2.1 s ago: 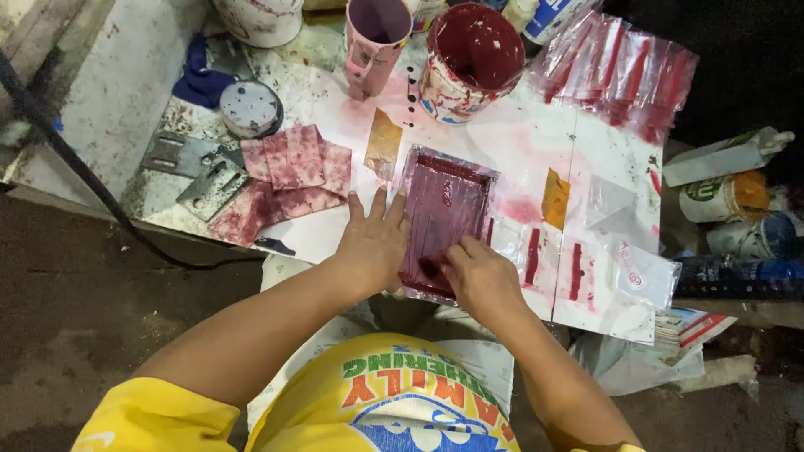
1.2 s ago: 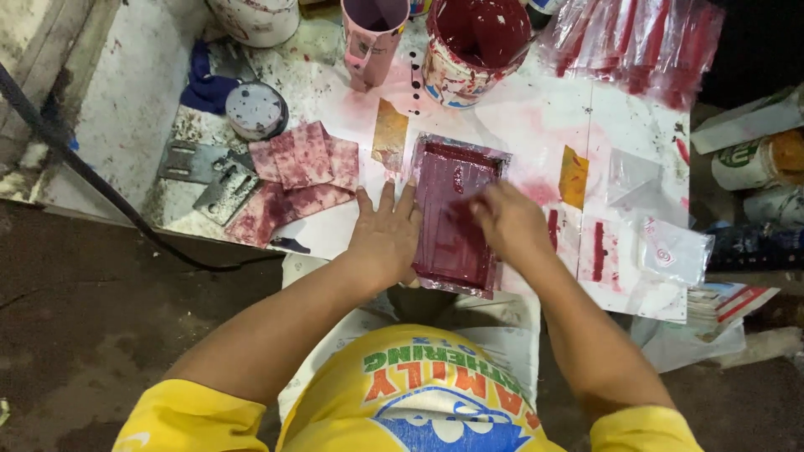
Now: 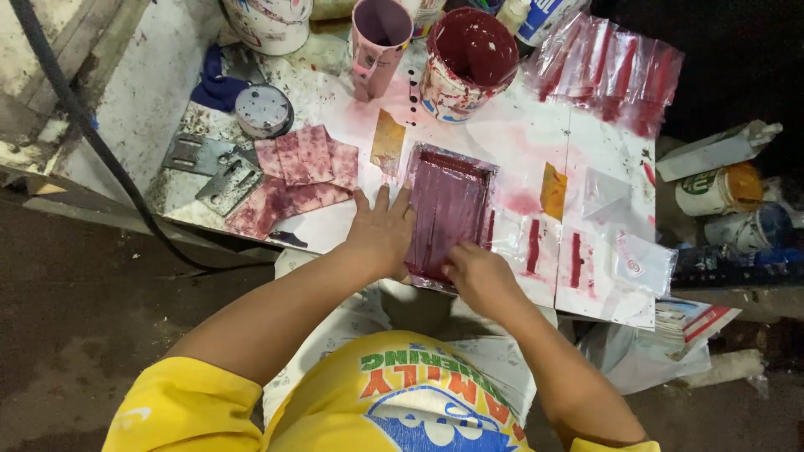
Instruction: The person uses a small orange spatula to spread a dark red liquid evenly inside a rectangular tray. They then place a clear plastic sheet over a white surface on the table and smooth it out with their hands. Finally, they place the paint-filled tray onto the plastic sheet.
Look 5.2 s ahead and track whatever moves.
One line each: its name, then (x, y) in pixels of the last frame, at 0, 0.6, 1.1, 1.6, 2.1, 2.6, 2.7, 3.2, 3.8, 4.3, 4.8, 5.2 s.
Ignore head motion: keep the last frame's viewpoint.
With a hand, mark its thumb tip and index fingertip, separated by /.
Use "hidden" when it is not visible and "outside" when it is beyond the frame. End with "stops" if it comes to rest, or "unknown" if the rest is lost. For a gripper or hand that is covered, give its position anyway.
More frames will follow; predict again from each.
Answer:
small paint-covered spatula: (438, 265) (452, 174) (456, 185) (456, 182) (455, 173) (443, 221) (435, 258) (439, 269) (445, 176) (435, 274) (447, 166) (422, 253)
right hand: (447, 269)/(452, 267) (455, 176)/(465, 170) (461, 182)/(465, 172) (456, 184)/(463, 176) (460, 175)/(462, 165) (456, 216)/(459, 218) (452, 262)/(452, 260) (446, 276)/(450, 274) (452, 179)/(454, 175) (442, 280)/(444, 277) (451, 169)/(454, 163) (434, 257)/(436, 258)

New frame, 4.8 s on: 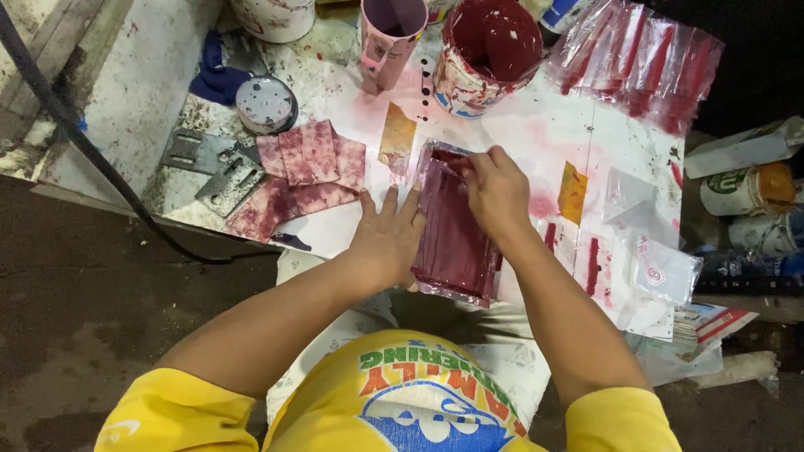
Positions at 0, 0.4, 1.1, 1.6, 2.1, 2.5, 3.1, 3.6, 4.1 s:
small paint-covered spatula: (461, 166) (431, 257) (469, 186) (442, 258) (472, 218) (466, 180) (468, 186) (472, 168) (456, 209)
right hand: (465, 169)/(469, 163) (445, 262)/(446, 263) (480, 188)/(484, 181) (456, 265)/(456, 264) (482, 213)/(481, 204) (475, 176)/(486, 167) (475, 183)/(484, 174) (485, 169)/(486, 166) (468, 209)/(472, 215)

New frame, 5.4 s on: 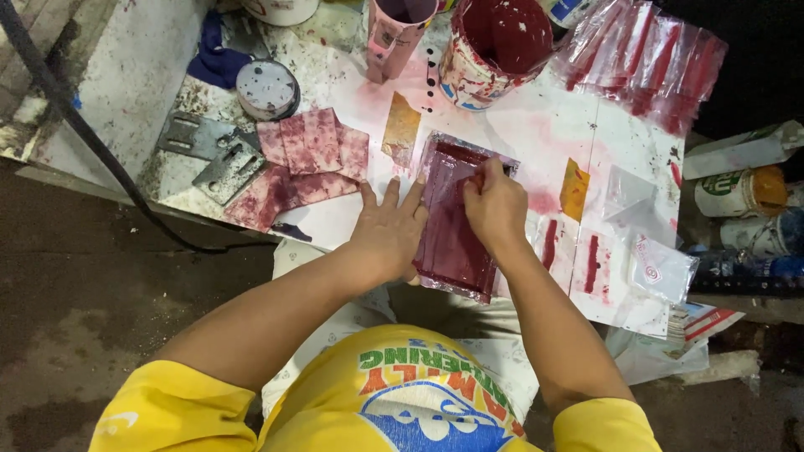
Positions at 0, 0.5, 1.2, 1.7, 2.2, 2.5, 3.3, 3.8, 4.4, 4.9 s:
small paint-covered spatula: (465, 187) (463, 158) (433, 275) (471, 199) (469, 177) (470, 166) (425, 256) (472, 194) (474, 168) (459, 198)
left hand: (411, 282)/(419, 210) (411, 281)/(417, 210) (414, 284)/(418, 208) (412, 286)/(418, 208) (412, 283)/(419, 208) (413, 283)/(419, 208) (416, 283)/(430, 183) (413, 284)/(429, 187) (412, 284)/(426, 196) (413, 284)/(421, 203)
right hand: (467, 186)/(477, 177) (470, 163)/(474, 158) (441, 283)/(440, 281) (486, 199)/(488, 180) (473, 174)/(481, 162) (475, 171)/(480, 155) (431, 253)/(436, 257) (479, 197)/(481, 189) (483, 170)/(487, 150) (468, 194)/(474, 200)

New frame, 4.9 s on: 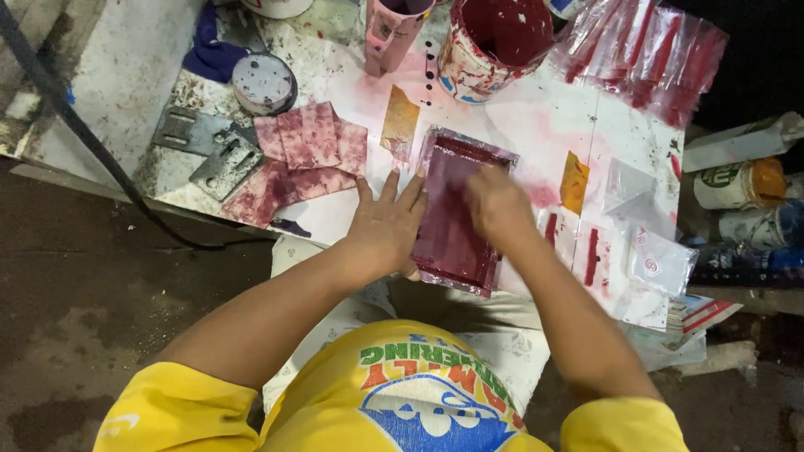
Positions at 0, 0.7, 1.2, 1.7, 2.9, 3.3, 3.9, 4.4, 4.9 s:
small paint-covered spatula: (460, 193) (474, 214) (476, 168) (474, 167) (471, 158) (453, 269) (475, 216) (472, 170) (478, 172)
right hand: (468, 189)/(474, 195) (483, 207)/(483, 207) (485, 168)/(490, 158) (489, 163)/(494, 155) (483, 157)/(484, 160) (464, 273)/(465, 275) (493, 215)/(491, 206) (476, 171)/(483, 161) (488, 172)/(492, 159)

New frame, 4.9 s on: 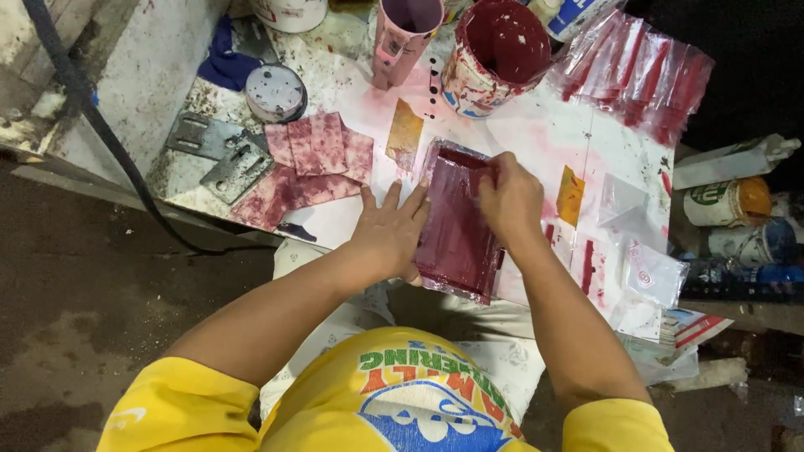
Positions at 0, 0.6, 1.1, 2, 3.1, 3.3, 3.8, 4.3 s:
small paint-covered spatula: (479, 181) (469, 181) (452, 275) (465, 187) (458, 197) (443, 275) (482, 189) (481, 175)
right hand: (488, 181)/(492, 168) (476, 184)/(480, 183) (456, 279)/(459, 268) (465, 188)/(475, 177) (469, 196)/(470, 197) (453, 284)/(456, 289) (495, 180)/(499, 170) (482, 173)/(488, 166)

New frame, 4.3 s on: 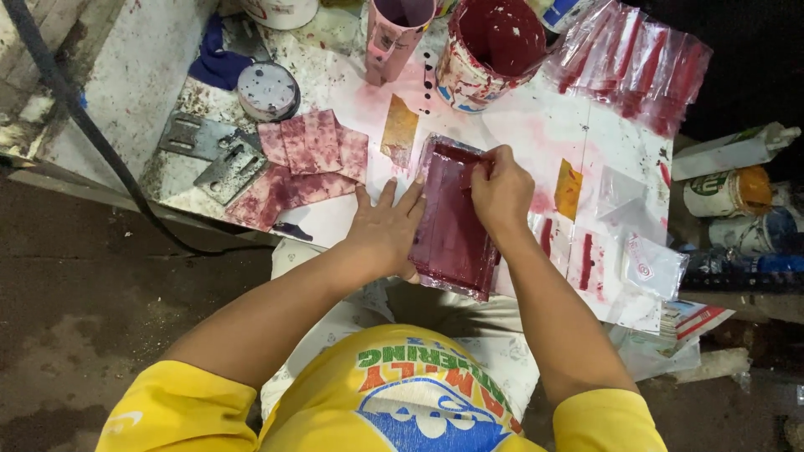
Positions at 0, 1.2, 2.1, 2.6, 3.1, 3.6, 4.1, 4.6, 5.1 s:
small paint-covered spatula: (477, 171) (453, 242) (465, 230) (475, 175) (476, 173) (482, 168) (480, 185) (466, 276) (477, 176)
right hand: (479, 169)/(485, 162) (468, 244)/(470, 247) (476, 225)/(474, 219) (476, 174)/(483, 164) (476, 173)/(482, 165) (494, 173)/(496, 160) (484, 185)/(492, 188) (475, 277)/(482, 274) (478, 173)/(487, 164)

